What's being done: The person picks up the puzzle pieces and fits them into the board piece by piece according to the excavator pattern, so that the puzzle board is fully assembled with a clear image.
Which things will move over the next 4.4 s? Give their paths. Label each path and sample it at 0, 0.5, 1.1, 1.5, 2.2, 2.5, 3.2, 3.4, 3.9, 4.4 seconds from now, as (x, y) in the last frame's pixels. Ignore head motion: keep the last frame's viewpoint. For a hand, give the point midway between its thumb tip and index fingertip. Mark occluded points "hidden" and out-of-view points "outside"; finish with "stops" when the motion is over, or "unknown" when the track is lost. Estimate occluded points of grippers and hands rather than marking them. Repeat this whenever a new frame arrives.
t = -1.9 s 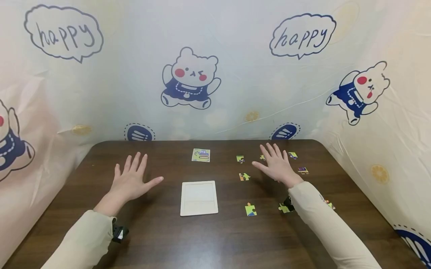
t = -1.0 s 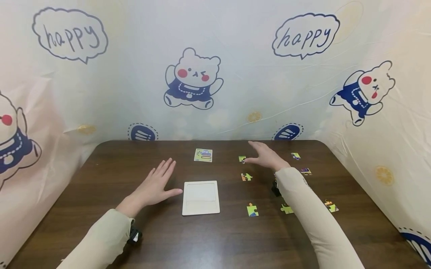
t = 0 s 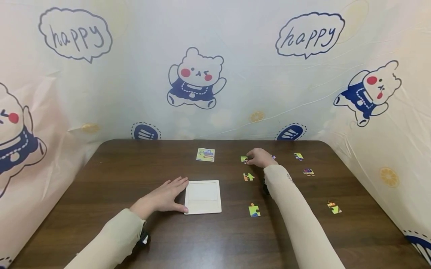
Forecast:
green corner puzzle piece with dark spot: (244, 159) (244, 160) (220, 162) (202, 180) (193, 188) stops
right hand: (241, 159) (241, 160) (217, 162) (199, 179) (192, 188) (189, 189) (192, 183) (203, 172) (237, 154) (260, 154)

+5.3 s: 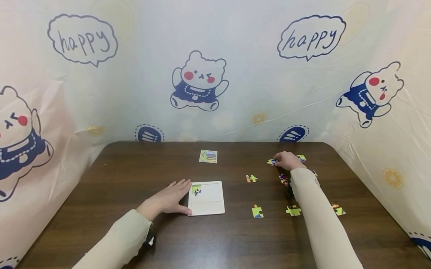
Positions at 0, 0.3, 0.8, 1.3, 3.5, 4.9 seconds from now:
green and blue puzzle piece with excavator cab: (273, 161) (273, 163) (258, 158) (233, 164) (206, 189) (207, 189)
right hand: (269, 162) (269, 164) (255, 159) (230, 166) (198, 192) (208, 178)

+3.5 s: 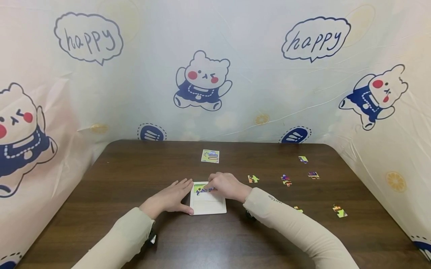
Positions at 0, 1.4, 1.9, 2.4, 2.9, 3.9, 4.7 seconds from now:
right hand: (201, 191) (210, 178) (257, 152) (288, 154) (295, 164) (295, 165) (295, 169)

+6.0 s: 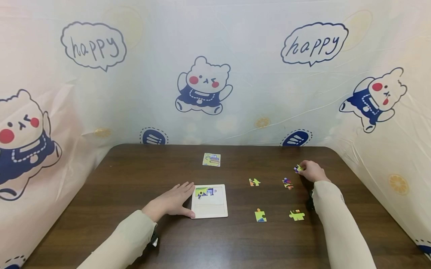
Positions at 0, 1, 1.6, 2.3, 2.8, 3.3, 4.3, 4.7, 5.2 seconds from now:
green corner puzzle piece with blue patch: (299, 170) (255, 161) (222, 186) (220, 191) stops
right hand: (294, 171) (250, 161) (216, 187) (212, 193) (211, 193) (211, 194) (237, 179) (248, 183) (250, 184)

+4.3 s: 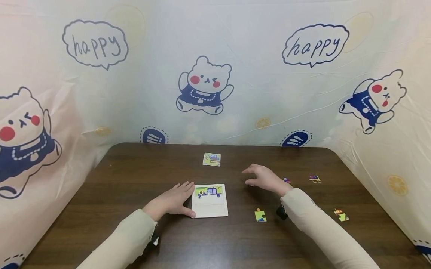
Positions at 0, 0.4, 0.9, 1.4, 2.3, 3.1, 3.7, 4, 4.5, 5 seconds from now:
green and orange puzzle piece: (255, 182) (254, 182) (254, 182) (253, 182) (208, 198) (201, 199) stops
right hand: (238, 179) (248, 183) (250, 184) (249, 184) (206, 198) (197, 202) (195, 203) (194, 204) (199, 196) (233, 176)

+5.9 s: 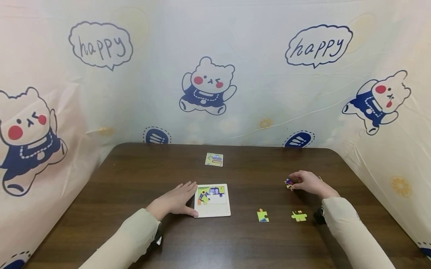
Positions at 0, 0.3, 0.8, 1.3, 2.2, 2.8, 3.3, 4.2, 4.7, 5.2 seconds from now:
purple and orange multicolored puzzle piece: (290, 184) (290, 184) (291, 184) (281, 181) (237, 183) (215, 199) stops
right hand: (284, 184) (286, 187) (287, 187) (278, 183) (234, 186) (211, 199) (208, 201) stops

